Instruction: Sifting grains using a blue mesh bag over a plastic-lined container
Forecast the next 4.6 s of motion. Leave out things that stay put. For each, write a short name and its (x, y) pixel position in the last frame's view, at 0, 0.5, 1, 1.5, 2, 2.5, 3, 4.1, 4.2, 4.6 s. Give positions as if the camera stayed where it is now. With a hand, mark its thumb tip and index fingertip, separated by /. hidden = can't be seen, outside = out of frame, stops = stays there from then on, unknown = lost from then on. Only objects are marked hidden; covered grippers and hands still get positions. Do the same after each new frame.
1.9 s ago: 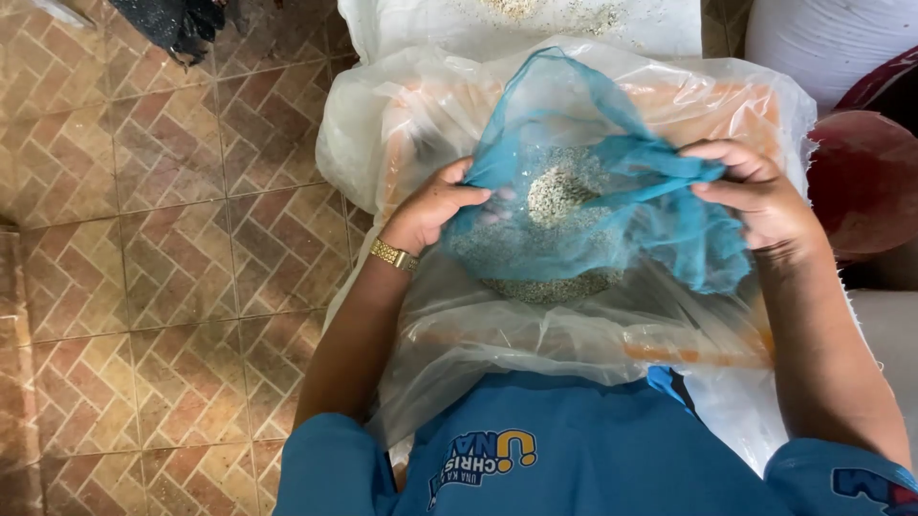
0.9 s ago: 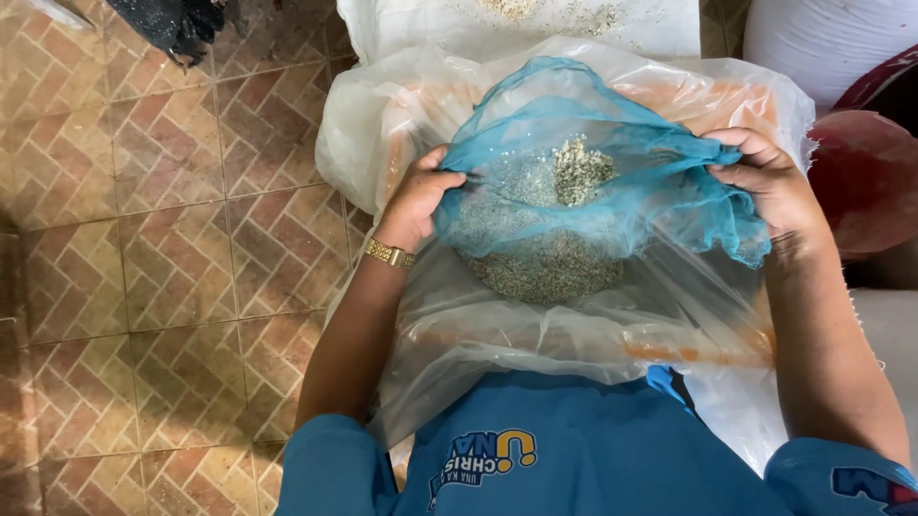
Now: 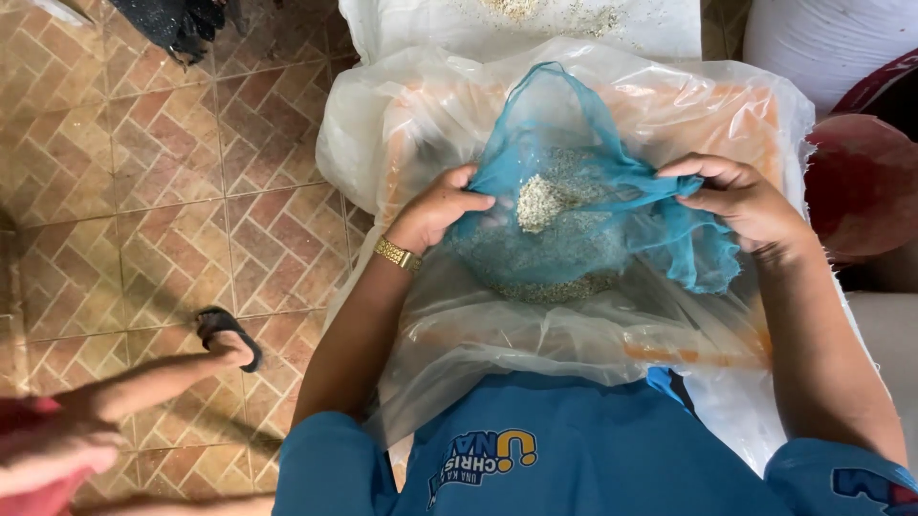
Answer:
blue mesh bag with grains: (571, 193) (566, 197) (598, 197) (569, 197) (596, 197) (580, 204) (558, 196) (567, 187) (561, 186) (565, 203)
left hand: (497, 200)/(507, 177) (491, 176)/(501, 157) (498, 213)/(499, 183) (489, 173)/(507, 158) (488, 211)/(498, 180) (495, 208)/(506, 179) (489, 181)/(499, 156) (495, 185)/(509, 165) (489, 179)/(504, 157) (488, 206)/(500, 176)
right hand: (678, 199)/(660, 175) (675, 207)/(655, 182) (743, 190)/(739, 158) (674, 207)/(649, 186) (733, 197)/(728, 166) (700, 204)/(685, 173) (666, 213)/(640, 195) (681, 197)/(664, 169) (673, 204)/(652, 180) (668, 211)/(642, 193)

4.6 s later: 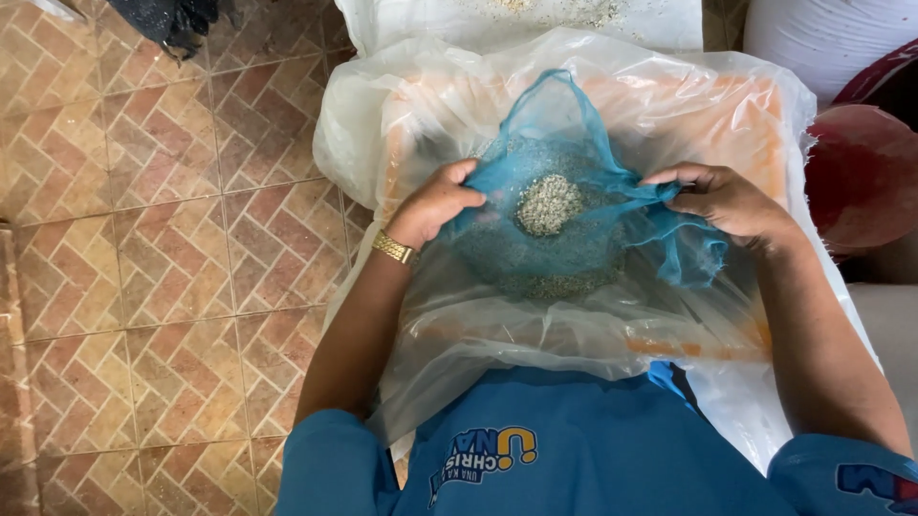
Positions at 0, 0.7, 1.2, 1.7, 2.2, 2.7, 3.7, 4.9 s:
left hand: (489, 201)/(500, 171) (515, 209)/(505, 167) (510, 202)/(499, 161) (497, 201)/(487, 167) stops
right hand: (670, 204)/(644, 186) (549, 221)/(553, 202) (559, 190)/(548, 177) (554, 189)/(559, 189) (544, 212)/(542, 201) (554, 227)/(555, 204) (537, 187)/(544, 183) (549, 190)/(562, 191)

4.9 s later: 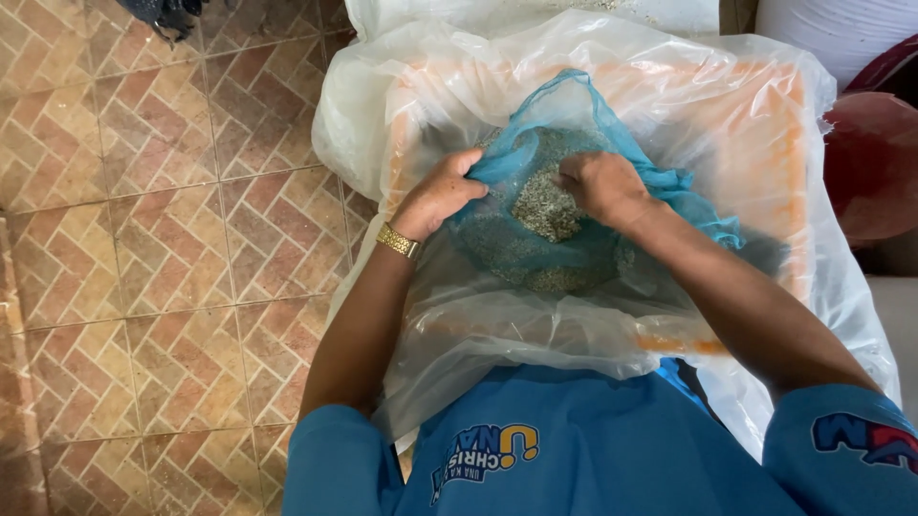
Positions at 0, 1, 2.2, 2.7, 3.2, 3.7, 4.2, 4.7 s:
blue mesh bag with grains: (568, 189) (572, 185) (572, 187) (567, 188) (571, 188) (566, 188) (574, 190) (601, 167)
left hand: (507, 192)/(496, 151) (502, 188)/(495, 148) (504, 189)/(493, 150) (496, 185)/(489, 147) (502, 186)/(491, 148) (501, 188)/(496, 148) (485, 191)/(484, 163) (496, 194)/(503, 166)
right hand: (556, 180)/(569, 182) (521, 220)/(524, 209) (534, 219)/(534, 202) (553, 220)/(575, 184) (564, 179)/(568, 178) (593, 165)/(594, 132) (637, 200)/(645, 182) (668, 158)/(650, 120)

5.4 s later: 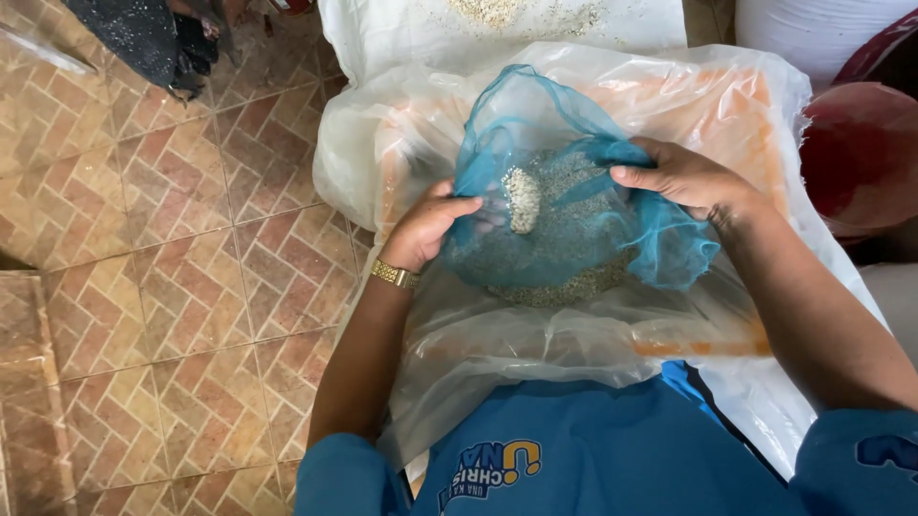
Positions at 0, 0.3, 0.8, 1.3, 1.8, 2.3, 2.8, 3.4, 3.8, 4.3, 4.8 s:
blue mesh bag with grains: (559, 193) (554, 195) (557, 196) (580, 198) (549, 198) (566, 196) (565, 197) (544, 201) (566, 196) (574, 191) (547, 193)
right hand: (609, 174)/(611, 162) (595, 194)/(599, 177) (602, 205)/(589, 179) (664, 197)/(605, 158) (587, 211)/(576, 183) (616, 204)/(594, 168) (621, 205)/(588, 173) (590, 216)/(581, 192) (628, 199)/(604, 161) (636, 190)/(606, 158) (600, 200)/(592, 177)

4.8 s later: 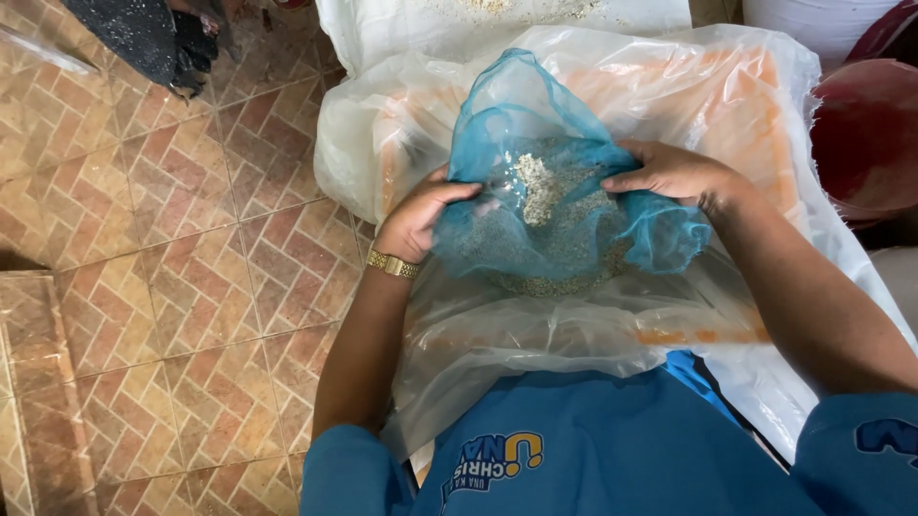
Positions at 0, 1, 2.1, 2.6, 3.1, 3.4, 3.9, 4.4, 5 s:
blue mesh bag with grains: (548, 183) (590, 171) (562, 175) (564, 178) (579, 177) (553, 181) (560, 185) (578, 184) (552, 181)
left hand: (485, 189)/(487, 165) (495, 203)/(489, 198) (472, 161)/(473, 184) (494, 204)/(482, 182) (494, 206)/(494, 183) (499, 192)/(500, 178) (496, 206)/(499, 184) (494, 212)/(500, 183) (497, 193)/(502, 173)
right hand: (602, 189)/(594, 166) (661, 132)/(628, 106) (620, 179)/(615, 155) (619, 179)/(611, 158) (644, 178)/(605, 142) (608, 189)/(595, 166) (612, 196)/(593, 165) (651, 188)/(610, 158) (610, 192)/(593, 167)

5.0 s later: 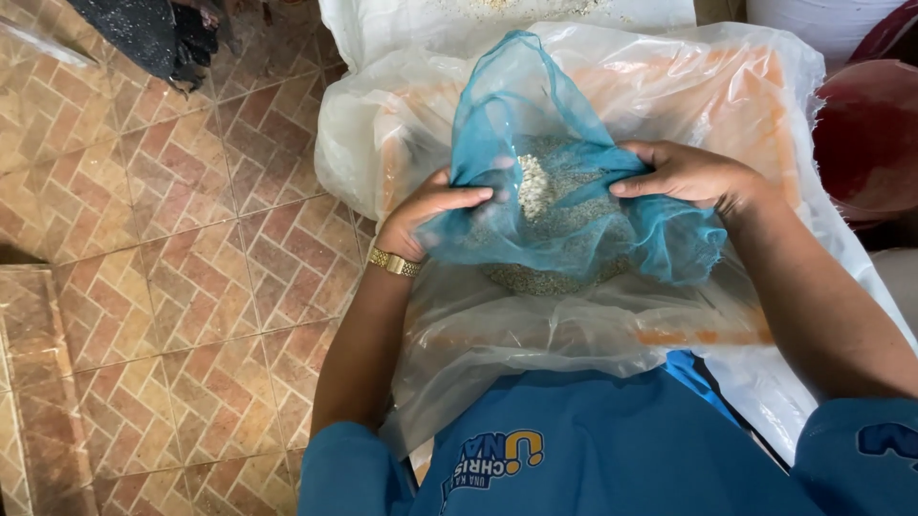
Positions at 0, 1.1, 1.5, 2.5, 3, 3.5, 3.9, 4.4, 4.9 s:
blue mesh bag with grains: (552, 179) (554, 182) (553, 183) (572, 183) (572, 183) (562, 185) (569, 185) (559, 194) (556, 195)
left hand: (497, 191)/(502, 170) (495, 199)/(500, 176) (498, 202)/(500, 178) (490, 209)/(507, 183) (487, 210)/(501, 179) (485, 209)/(503, 182) (487, 212)/(501, 174) (481, 216)/(491, 188) (492, 221)/(485, 201)
right hand: (611, 190)/(594, 165) (609, 194)/(592, 167) (607, 196)/(589, 171) (646, 190)/(629, 183) (651, 186)/(624, 173) (625, 192)/(599, 168) (636, 184)/(614, 168) (619, 198)/(619, 157) (541, 226)/(534, 191)

